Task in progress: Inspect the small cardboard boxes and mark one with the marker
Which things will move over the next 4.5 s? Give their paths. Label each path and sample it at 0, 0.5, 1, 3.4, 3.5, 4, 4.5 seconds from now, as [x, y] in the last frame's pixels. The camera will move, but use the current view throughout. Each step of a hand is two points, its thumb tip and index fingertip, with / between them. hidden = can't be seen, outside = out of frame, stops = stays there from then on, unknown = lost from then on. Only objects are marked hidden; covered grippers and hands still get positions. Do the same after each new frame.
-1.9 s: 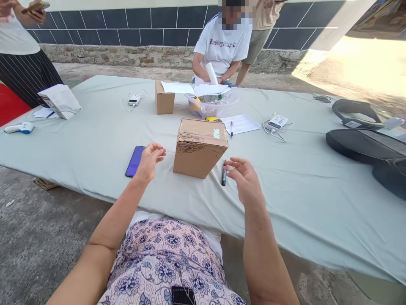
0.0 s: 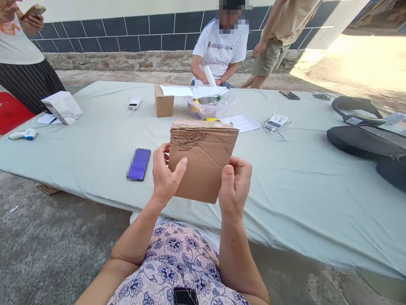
small cardboard box with black scribbles: [201, 162] [209, 161] [209, 165] [198, 166] [200, 166] [204, 169] [208, 168]
right hand: [228, 164]/[227, 158] [239, 163]/[234, 158] [239, 163]/[236, 158] [306, 226]/[272, 211] [325, 192]/[293, 203] [277, 165]/[275, 172] [244, 163]/[246, 159]

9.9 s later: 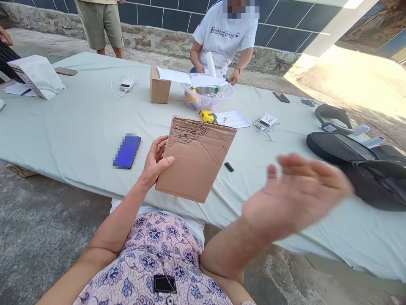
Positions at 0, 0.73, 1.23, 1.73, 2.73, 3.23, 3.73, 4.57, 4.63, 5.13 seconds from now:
small cardboard box with black scribbles: [193, 159] [206, 148] [206, 147] [195, 151] [197, 153] [195, 152] [200, 154] [198, 152] [198, 151] [202, 145]
left hand: [174, 158]/[167, 138] [193, 177]/[182, 141] [189, 173]/[178, 138] [181, 162]/[171, 133] [180, 159]/[170, 144] [184, 153]/[164, 146] [185, 160]/[171, 148] [184, 157]/[167, 147] [184, 157]/[167, 149] [176, 148]/[166, 153]
right hand: [273, 168]/[280, 149] [197, 161]/[263, 142] [202, 157]/[265, 142] unknown

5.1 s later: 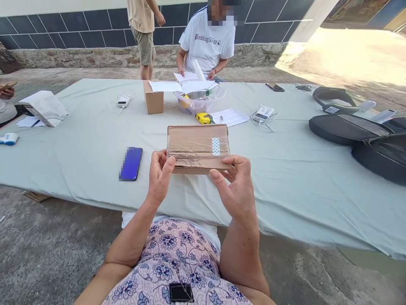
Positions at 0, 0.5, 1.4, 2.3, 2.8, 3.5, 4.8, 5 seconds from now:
small cardboard box with black scribbles: [198, 149] [201, 145] [200, 146] [198, 161] [197, 164] [183, 159] [191, 171] [192, 170]
left hand: [173, 156]/[166, 161] [182, 161]/[168, 161] [181, 165]/[168, 152] [177, 166]/[179, 149] [194, 181]/[190, 153] [194, 176]/[172, 145] [161, 161]/[155, 154] [160, 159]/[158, 152]
right hand: [210, 168]/[221, 161] [214, 165]/[224, 162] [210, 168]/[221, 159] [212, 166]/[243, 141] [204, 168]/[242, 142] [209, 171]/[241, 143] [219, 171]/[219, 145] [215, 176]/[219, 144]

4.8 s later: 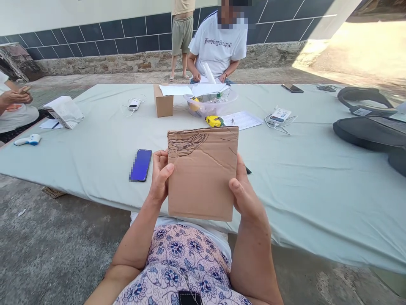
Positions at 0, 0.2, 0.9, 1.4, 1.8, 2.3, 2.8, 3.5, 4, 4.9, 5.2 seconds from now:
small cardboard box with black scribbles: [202, 174] [203, 173] [210, 162] [210, 162] [211, 158] [215, 154] [230, 153] [216, 165] [203, 155] [199, 154] [198, 143]
left hand: [172, 163]/[166, 156] [172, 161]/[169, 154] [181, 157]/[175, 151] [188, 157]/[175, 155] [188, 154]/[177, 154] [197, 156]/[185, 149] [221, 154]/[200, 141] [198, 160]/[190, 144] [199, 156]/[184, 130] [187, 154]/[175, 140] [176, 152]/[170, 138]
right hand: [232, 176]/[231, 148] [228, 180]/[231, 148] [224, 182]/[249, 144] [221, 186]/[245, 146] [215, 183]/[240, 146] [213, 182]/[228, 151] [222, 181]/[232, 154] [235, 177]/[230, 151] [197, 178]/[217, 148] [219, 162]/[232, 148] [220, 166]/[229, 147]

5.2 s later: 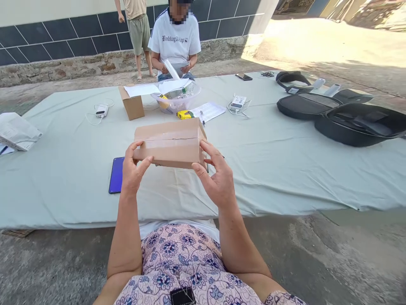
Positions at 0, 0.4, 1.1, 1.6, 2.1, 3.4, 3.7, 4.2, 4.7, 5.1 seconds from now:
small cardboard box with black scribbles: [169, 144] [164, 152] [164, 154] [160, 165] [175, 161] [177, 162] [175, 161] [169, 155] [169, 154] [169, 151]
left hand: [150, 157]/[142, 143] [140, 160]/[124, 139] unknown
right hand: [192, 163]/[197, 142] [181, 173]/[200, 136] [165, 183]/[161, 173] [211, 155]/[202, 142] [203, 162]/[195, 147] [187, 158]/[190, 151] [191, 159]/[187, 150] [186, 164]/[180, 154] [186, 165]/[186, 153] [180, 169]/[180, 161]

